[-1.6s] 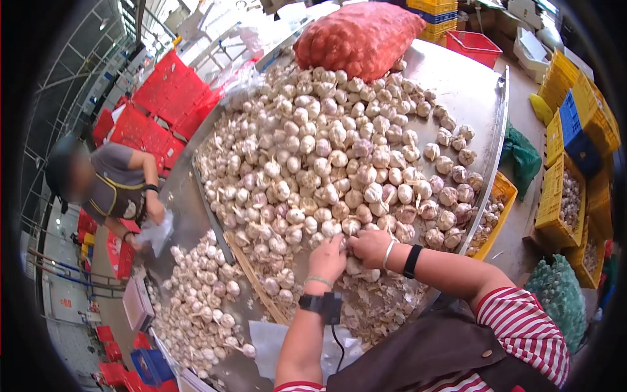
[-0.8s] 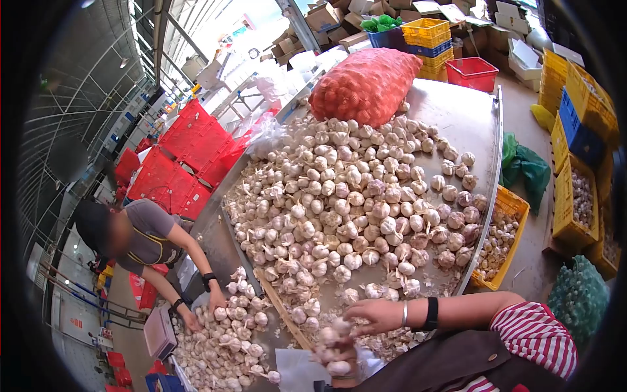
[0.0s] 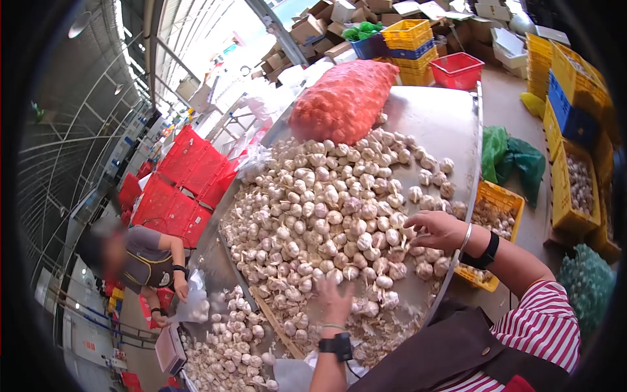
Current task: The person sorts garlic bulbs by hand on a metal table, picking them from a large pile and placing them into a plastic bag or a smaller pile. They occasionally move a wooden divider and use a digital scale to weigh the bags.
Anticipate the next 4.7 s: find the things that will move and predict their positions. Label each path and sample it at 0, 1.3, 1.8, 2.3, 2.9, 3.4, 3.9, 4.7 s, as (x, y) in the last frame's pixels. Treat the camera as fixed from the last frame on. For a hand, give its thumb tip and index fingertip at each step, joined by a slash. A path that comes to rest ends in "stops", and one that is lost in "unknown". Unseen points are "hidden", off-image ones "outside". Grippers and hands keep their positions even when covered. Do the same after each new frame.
left hand: (353, 286)/(331, 274) (371, 265)/(347, 258) (370, 289)/(350, 280) (353, 261)/(330, 258) (355, 255)/(327, 244) (352, 293)/(333, 284) (341, 296)/(322, 290) (319, 291)/(306, 294)
right hand: (414, 245)/(408, 229) (337, 189)/(325, 187) (365, 250)/(357, 245) (389, 136)/(387, 131) (377, 168)/(374, 162) (367, 258)/(359, 246) (335, 192)/(335, 185) (332, 213)/(329, 209)

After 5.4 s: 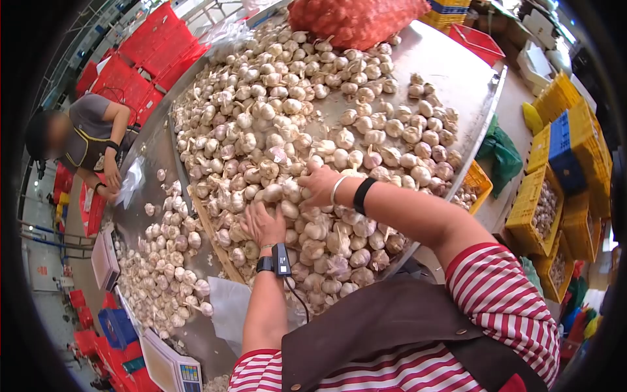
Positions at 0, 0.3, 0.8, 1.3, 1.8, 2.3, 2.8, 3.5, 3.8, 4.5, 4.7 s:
garlic bulb: hidden (314, 204) (442, 246) hidden hidden hidden hidden hidden hidden hidden hidden
handful of garlic bulbs: hidden hidden hidden hidden (344, 235) (321, 250) (275, 287) (315, 311) (276, 317) hidden hidden
left hand: (277, 208)/(262, 206) (286, 236)/(276, 220) (283, 246)/(277, 230) (297, 247)/(300, 236) (345, 250)/(347, 241) (319, 261)/(320, 235) (262, 282)/(268, 268) (276, 280)/(327, 272) (259, 293)/(290, 276) (192, 324)/(167, 321) (189, 311)/(167, 300)
right hand: (305, 208)/(301, 183) (309, 236)/(305, 207) (455, 242)/(441, 228) (397, 211)/(400, 187) (373, 206)/(373, 192) (361, 195)/(362, 189) (353, 236)/(336, 225) (319, 264)/(309, 244) (280, 335)/(239, 297) (221, 312)/(194, 307) (207, 305)/(189, 308)

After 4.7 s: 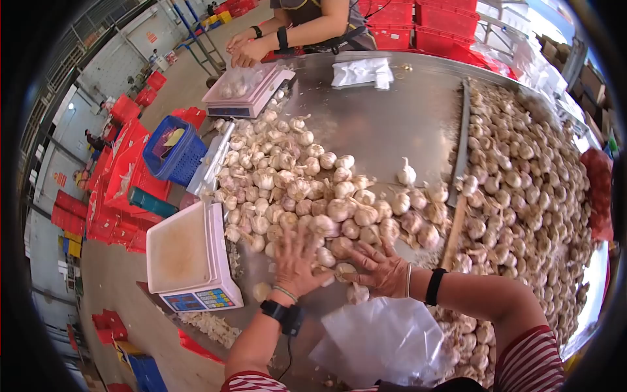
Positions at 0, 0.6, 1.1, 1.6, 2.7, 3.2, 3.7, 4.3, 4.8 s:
garlic bulb: hidden hidden hidden hidden (526, 313) (433, 226) hidden hidden hidden
garlic bulb: hidden hidden hidden hidden hidden hidden (465, 241) (374, 256) (374, 256)
left hand: (330, 273)/(317, 233) (322, 191)/(294, 170) (345, 181)/(317, 162) (463, 240)/(461, 227) (517, 316)/(518, 302) (480, 226)/(475, 201) (498, 257)/(503, 243) (502, 320)/(507, 311) (477, 306)/(490, 293)
right hand: (369, 297)/(345, 278) (456, 222)/(448, 191) (520, 312)/(526, 296) (529, 351)/(537, 343) (539, 321)/(538, 316) (530, 325)/(532, 315) (531, 296)/(532, 289) (544, 268)/(537, 255) (512, 310)/(510, 304)

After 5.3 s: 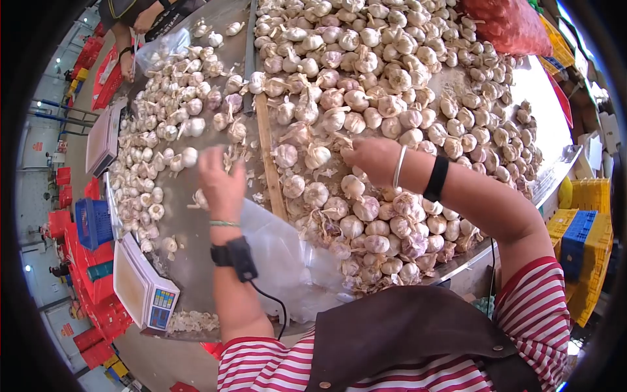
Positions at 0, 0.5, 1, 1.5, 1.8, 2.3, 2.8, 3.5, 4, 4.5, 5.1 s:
garlic bulb: hidden hidden (262, 201) (311, 237) (241, 214) hidden hidden hidden hidden hidden hidden
garlic bulb: hidden (319, 163) (316, 164) (331, 182) (225, 184) hidden hidden hidden hidden hidden hidden
garlic bulb: hidden hidden hidden hidden hidden hidden hidden hidden hidden (380, 232) (293, 211)
left hand: (235, 161)/(219, 147) (316, 204)/(320, 191) (247, 186)/(264, 184) (283, 205)/(319, 197) (203, 192)/(230, 170) (375, 214)/(375, 199) (403, 205)/(404, 189) (133, 175)/(138, 164) (346, 232)/(362, 217) (379, 258)/(384, 235) (298, 217)/(295, 204)
right hand: (366, 168)/(357, 163) (369, 167)/(358, 158) (331, 183)/(318, 163) (334, 211)/(320, 171) (380, 197)/(376, 158) (424, 174)/(427, 163) (423, 180)/(412, 168) (265, 169)/(228, 102) (435, 208)/(425, 202) (408, 219)/(410, 212) (398, 228)/(400, 221)

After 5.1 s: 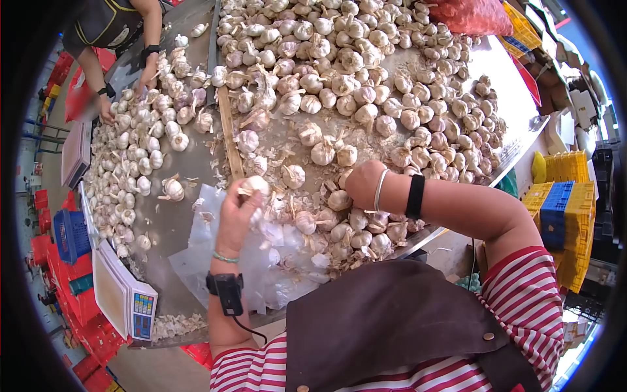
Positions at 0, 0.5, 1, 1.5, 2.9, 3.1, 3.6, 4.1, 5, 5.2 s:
garlic bulb: hidden hidden hidden hidden (286, 170) (160, 148) hidden hidden hidden hidden
left hand: (259, 193)/(257, 182) (215, 155)/(199, 140) (302, 185)/(299, 173) (311, 234)/(311, 212) (227, 182)/(236, 174) (121, 211)/(119, 212) (179, 252)/(168, 253) (279, 171)/(274, 159) (392, 209)/(398, 194) (384, 198)/(386, 184)
right hand: (362, 199)/(364, 192) (361, 198)/(363, 188) (362, 197)/(366, 183) (227, 163)/(223, 116) (290, 189)/(284, 155) (210, 163)/(212, 120) (405, 169)/(401, 162) (426, 185)/(425, 172) (437, 168)/(431, 150) (442, 184)/(431, 174)

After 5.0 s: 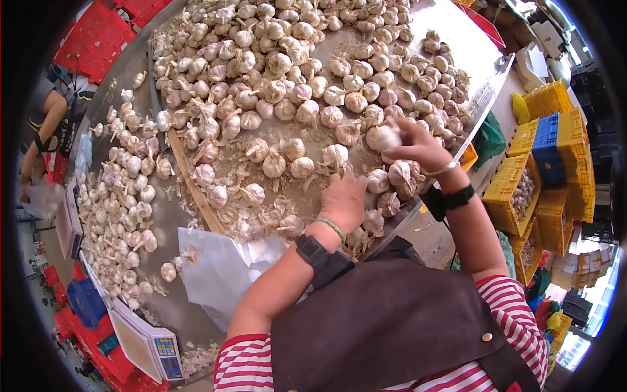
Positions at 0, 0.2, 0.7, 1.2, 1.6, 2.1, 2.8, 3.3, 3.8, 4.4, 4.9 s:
handful of garlic bulbs: hidden (339, 186) (335, 256) (175, 219) hidden hidden hidden hidden hidden hidden hidden
garlic bulb: hidden hidden hidden hidden hidden hidden (313, 254) (132, 234) hidden hidden hidden
left hand: (359, 200)/(361, 184) (344, 194)/(343, 178) (302, 219)/(356, 225) (153, 237)/(167, 198) (208, 214)/(204, 199) (299, 235)/(302, 220) (272, 225)/(320, 208) (123, 248)/(124, 241) (314, 265)/(321, 248) (353, 241)/(346, 229) (345, 255)/(354, 238)
right hand: (389, 148)/(381, 129) (398, 163)/(386, 156) (361, 195)/(357, 179) (366, 174)/(364, 146) (357, 174)/(349, 159) (351, 186)/(336, 170) (305, 234)/(294, 210) (338, 231)/(320, 218) (336, 222)/(322, 214) (371, 227)/(372, 222) (377, 214)/(376, 210)

